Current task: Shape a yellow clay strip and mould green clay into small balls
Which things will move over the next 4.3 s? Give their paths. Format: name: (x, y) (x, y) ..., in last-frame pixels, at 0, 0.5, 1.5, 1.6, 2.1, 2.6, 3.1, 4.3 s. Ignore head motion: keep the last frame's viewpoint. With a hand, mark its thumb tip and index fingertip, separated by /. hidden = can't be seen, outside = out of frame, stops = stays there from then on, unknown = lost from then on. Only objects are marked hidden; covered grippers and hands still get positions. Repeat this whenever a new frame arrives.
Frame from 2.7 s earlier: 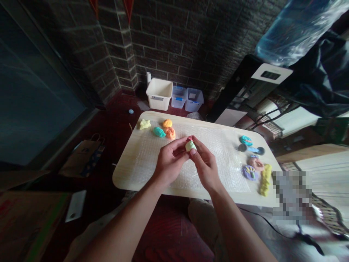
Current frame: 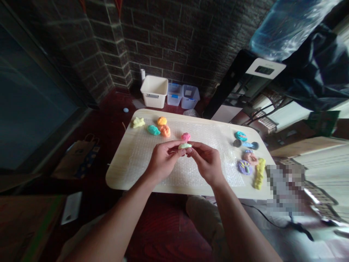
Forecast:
light green clay piece: (185, 146) (185, 147) (186, 146) (185, 145) (184, 146) (186, 144) (185, 145) (173, 150)
left hand: (190, 151)/(189, 141) (190, 150)/(188, 142) (188, 147)/(186, 140) (189, 148)/(186, 140) (187, 148)/(186, 138) (187, 147)/(185, 137) (188, 149)/(187, 139) (159, 132)/(160, 144)
right hand: (187, 150)/(186, 144) (188, 149)/(185, 142) (189, 150)/(189, 138) (190, 147)/(188, 140) (186, 151)/(186, 145) (186, 149)/(186, 142) (189, 148)/(184, 144) (175, 152)/(178, 143)

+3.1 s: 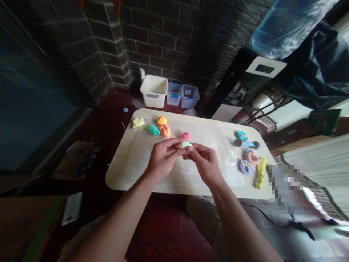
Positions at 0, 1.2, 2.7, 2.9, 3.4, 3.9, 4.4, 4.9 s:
light green clay piece: (185, 145) (170, 145) stops
light green clay piece: hidden (157, 148) (180, 146) (183, 145) (183, 147) (185, 145) (183, 146) (181, 144)
left hand: (188, 149)/(187, 139) (159, 132)/(160, 144) (183, 146)/(183, 140) (184, 147)/(185, 138) (183, 149)/(188, 138) (189, 150)/(188, 138) (185, 151)/(188, 140) (184, 148)/(183, 138)
right hand: (189, 148)/(184, 144) (175, 152)/(178, 143) (182, 152)/(179, 144) (189, 144)/(183, 139) (186, 146)/(181, 142) (185, 148)/(184, 143) (184, 148)/(181, 143) (186, 144)/(182, 140)

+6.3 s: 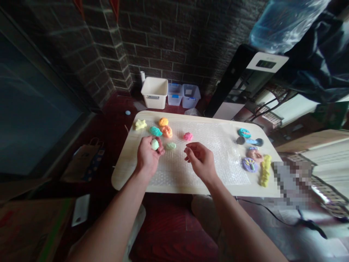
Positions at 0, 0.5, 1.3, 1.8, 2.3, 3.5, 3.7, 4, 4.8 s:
light green clay piece: (155, 145) (160, 151) hidden hidden (167, 152) hidden hidden hidden (196, 150)
left hand: (154, 134)/(157, 140) (162, 132)/(159, 147) (164, 135)/(156, 151) (165, 133)/(159, 149) (164, 132)/(174, 143) (183, 143)/(191, 151) (175, 138)/(180, 150) (169, 132)/(166, 152) (170, 145)/(183, 155)
right hand: (185, 148)/(185, 148) (184, 149)/(183, 153) (181, 149)/(180, 154) (182, 148)/(180, 153) (179, 154)/(181, 137) (183, 151)/(176, 152) (176, 160)/(168, 150) (197, 144)/(186, 143) (188, 147)/(186, 145)

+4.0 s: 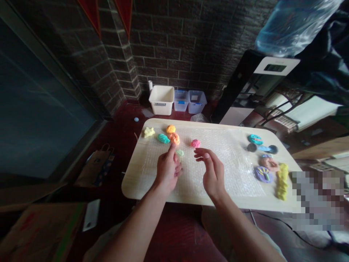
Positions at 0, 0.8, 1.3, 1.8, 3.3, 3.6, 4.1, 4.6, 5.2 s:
light green clay piece: (181, 154) (181, 154) (181, 154) (181, 153) (183, 161) (188, 163) (198, 166) (202, 162) (198, 161)
light green clay piece: hidden (204, 158) (212, 166) (211, 159) (205, 161) hidden hidden hidden hidden
left hand: (177, 141)/(174, 160) (178, 153)/(191, 163) (172, 150)/(173, 153) (183, 156)/(185, 150) (186, 154)/(188, 157) (179, 144)/(176, 163) (200, 162)/(203, 162) (203, 160)/(204, 164) (207, 165)/(206, 163)
right hand: (206, 154)/(194, 152) (197, 156)/(194, 154) (207, 149)/(212, 161) (211, 148)/(203, 161) (202, 165)/(201, 154) (203, 161)/(204, 152) (194, 173)/(192, 156) (197, 170)/(198, 153) (198, 172)/(195, 152)

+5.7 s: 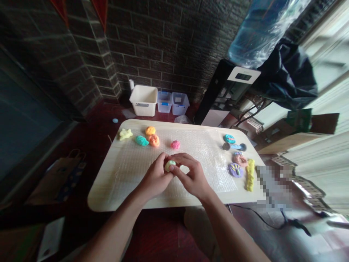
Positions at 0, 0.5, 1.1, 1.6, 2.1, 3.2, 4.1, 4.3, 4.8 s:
light green clay piece: (170, 166) (155, 169) (154, 166) (156, 167) hidden (159, 165) hidden hidden hidden
left hand: (178, 170)/(176, 163) (170, 166)/(167, 173) (168, 158)/(159, 175) (165, 158)/(158, 175) (169, 154)/(161, 178) (172, 159)/(164, 171) (164, 154)/(157, 176) (169, 157)/(160, 177) (168, 155)/(162, 176)
right hand: (171, 166)/(166, 159) (173, 151)/(165, 152) (182, 150)/(173, 153) (192, 150)/(182, 153) (196, 150)/(185, 153) (191, 151)/(182, 155) (188, 152)/(180, 157) stops

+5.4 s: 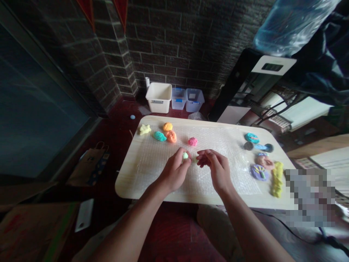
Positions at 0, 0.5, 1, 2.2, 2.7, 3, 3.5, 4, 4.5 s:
light green clay piece: (185, 156) (184, 159) (181, 164) (192, 164) (192, 163) (192, 162) (191, 157) (193, 153) (195, 151)
left hand: (190, 159)/(191, 161) (193, 159)/(190, 160) (195, 155)/(186, 173) (200, 164)/(198, 165) (199, 162)/(198, 164) (199, 162)/(199, 164) (196, 156)/(199, 158) (198, 158)/(194, 148) (198, 157)/(193, 142)
right hand: (205, 150)/(198, 154) (204, 150)/(197, 155) (202, 151)/(196, 157) (183, 171)/(185, 155) (183, 172)/(186, 155) (184, 170)/(187, 153) (184, 169)/(190, 147) (199, 156)/(198, 150) (198, 158)/(198, 150)

